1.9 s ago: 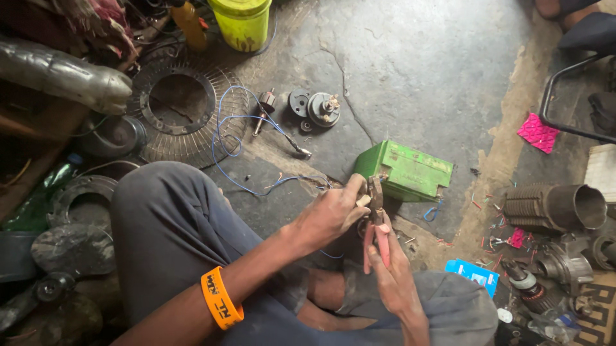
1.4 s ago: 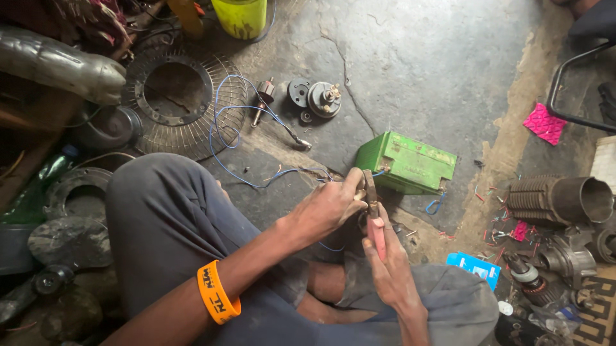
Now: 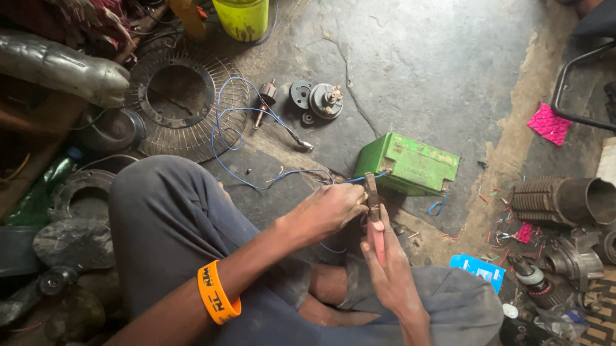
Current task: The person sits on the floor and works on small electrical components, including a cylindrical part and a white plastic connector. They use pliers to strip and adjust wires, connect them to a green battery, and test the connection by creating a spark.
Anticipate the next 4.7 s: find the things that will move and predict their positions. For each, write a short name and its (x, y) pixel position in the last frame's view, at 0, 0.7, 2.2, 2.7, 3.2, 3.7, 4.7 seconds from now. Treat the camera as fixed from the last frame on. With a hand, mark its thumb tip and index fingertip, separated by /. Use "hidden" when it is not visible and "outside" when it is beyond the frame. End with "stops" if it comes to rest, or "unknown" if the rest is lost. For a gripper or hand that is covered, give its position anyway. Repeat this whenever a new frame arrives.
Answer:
pink-handled pliers: (375, 219) (383, 231) (380, 223) (379, 233) (378, 225) (377, 225) (390, 225)
left hand: (366, 208)/(359, 199) (367, 214)/(370, 207) (371, 210)/(363, 206) (365, 214)/(362, 211) (367, 206)/(359, 209) (365, 206)/(360, 209) (368, 213)/(372, 200)
right hand: (366, 245)/(382, 209) (382, 256)/(373, 235) (370, 242)/(383, 215) (378, 258)/(367, 238) (368, 249)/(374, 219) (370, 249)/(375, 220) (393, 244)/(384, 229)

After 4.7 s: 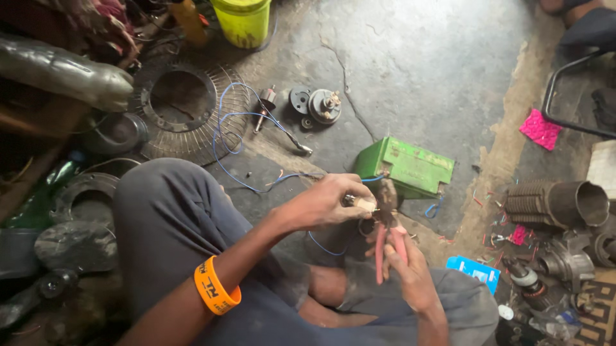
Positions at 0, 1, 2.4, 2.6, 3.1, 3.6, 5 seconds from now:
pink-handled pliers: (388, 227) (320, 272) (325, 267) stops
small white plastic connector: (364, 204) (369, 211) (377, 238) (375, 240) (374, 240) (370, 207) (382, 233)
left hand: (367, 215)/(371, 203) (374, 222)/(374, 205) (377, 245)/(380, 235) (375, 250)/(372, 242) (376, 253)/(379, 240) (377, 214)/(375, 208) (378, 229)/(377, 226)
right hand: (391, 247)/(382, 232) (335, 277)/(329, 264) (384, 245)/(380, 242) (382, 248)/(378, 246) (382, 248)/(378, 247) (382, 249)/(375, 245) (382, 244)/(389, 230)

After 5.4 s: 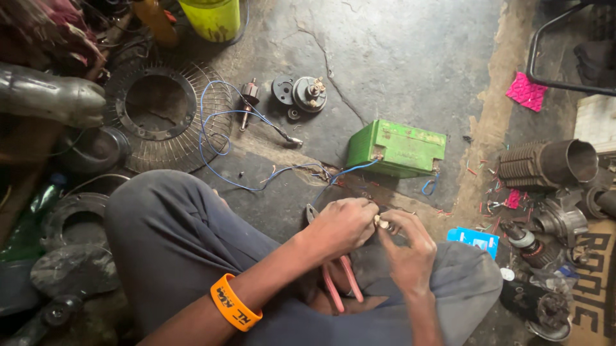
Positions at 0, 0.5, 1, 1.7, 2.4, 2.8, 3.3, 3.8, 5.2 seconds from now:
pink-handled pliers: (332, 261) (332, 261) (332, 261) (340, 242) (403, 267) (405, 269) (400, 265) (369, 250) (364, 251)
small white plastic connector: (381, 223) (372, 229) (376, 224) (360, 184) (367, 189) (372, 188) (372, 191) (363, 178) (359, 179)
left hand: (373, 223)/(369, 217) (373, 230)/(366, 222) (379, 224)/(374, 216) (369, 191)/(370, 185) (370, 189)/(371, 173) (376, 192)/(380, 177) (377, 195)/(385, 182) (368, 176)/(372, 182) (364, 168)/(368, 182)
right hand: (380, 229)/(387, 215) (373, 237)/(377, 222) (370, 236)/(381, 215) (349, 271)/(354, 262) (428, 318)/(388, 260) (433, 323)/(391, 262) (424, 316)/(388, 262) (380, 306)/(354, 243) (374, 305)/(348, 243)

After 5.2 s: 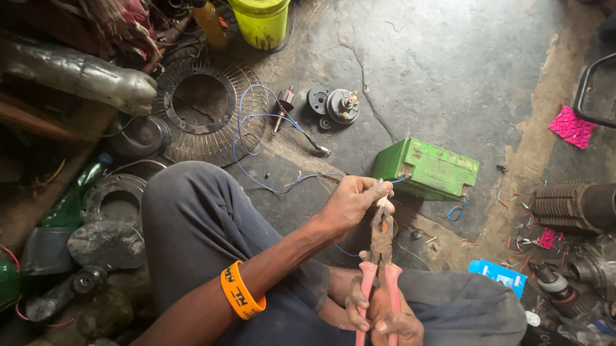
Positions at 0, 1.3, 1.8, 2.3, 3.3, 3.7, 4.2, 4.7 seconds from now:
pink-handled pliers: (380, 269) (391, 279) (405, 291) (389, 275) (363, 249) (327, 222) stops
small white plastic connector: (383, 196) (394, 202) (407, 207) (414, 215) (384, 176) (379, 178) (377, 193) (379, 197)
left hand: (389, 185)/(392, 200) (399, 199)/(408, 208) (406, 212)/(426, 214) (412, 225)/(436, 222) (397, 176)/(391, 183) (397, 182)/(385, 184) (401, 197)/(382, 197) (400, 195)/(385, 203)
right hand: (384, 327)/(364, 259) (399, 341)/(376, 275) (419, 343)/(395, 289) unknown

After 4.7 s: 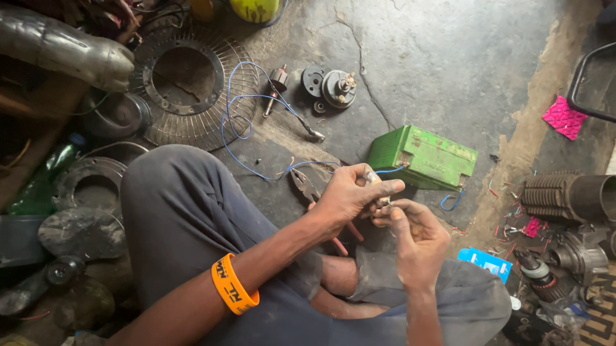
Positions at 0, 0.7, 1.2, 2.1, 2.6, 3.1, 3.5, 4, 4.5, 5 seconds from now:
pink-handled pliers: (321, 210) (321, 210) (324, 205) (387, 199) (442, 221) (381, 212) (381, 210) (387, 209) (392, 211) (393, 215)
small white plastic connector: (375, 185) (393, 185) (389, 181) (372, 154) (371, 149) (367, 149) (373, 162) (375, 174) (379, 181) (379, 181)
left hand: (398, 184)/(381, 191) (392, 189)/(398, 180) (394, 189)/(395, 180) (380, 159)/(378, 149) (378, 154)/(375, 144) (376, 153)/(377, 144) (378, 166)/(379, 156) (378, 179)/(383, 168) (382, 188)/(387, 177) (384, 186)/(388, 175)
right hand: (394, 210)/(393, 201) (351, 229)/(359, 210) (334, 230)/(344, 214) (383, 233)/(378, 194) (437, 253)/(427, 214) (378, 241)/(369, 205) (374, 241)/(376, 198) (373, 237)/(388, 189) (371, 236)/(391, 188) (381, 241)/(377, 213)

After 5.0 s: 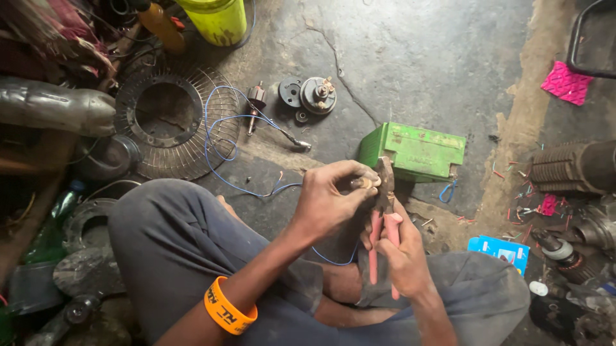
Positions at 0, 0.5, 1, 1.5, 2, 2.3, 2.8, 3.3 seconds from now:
left hand: (371, 187)/(374, 175) (371, 188)/(372, 173) (372, 191)/(370, 178) (370, 190)/(371, 181) (372, 189)/(369, 179) (366, 174)/(369, 172) (372, 180)/(374, 181) (378, 183)/(377, 186)
right hand: (381, 243)/(373, 214) (383, 243)/(386, 193) (381, 244)/(383, 193) (396, 256)/(375, 217) (381, 253)/(387, 193) (392, 256)/(381, 200) (388, 248)/(397, 189) (383, 246)/(382, 189)

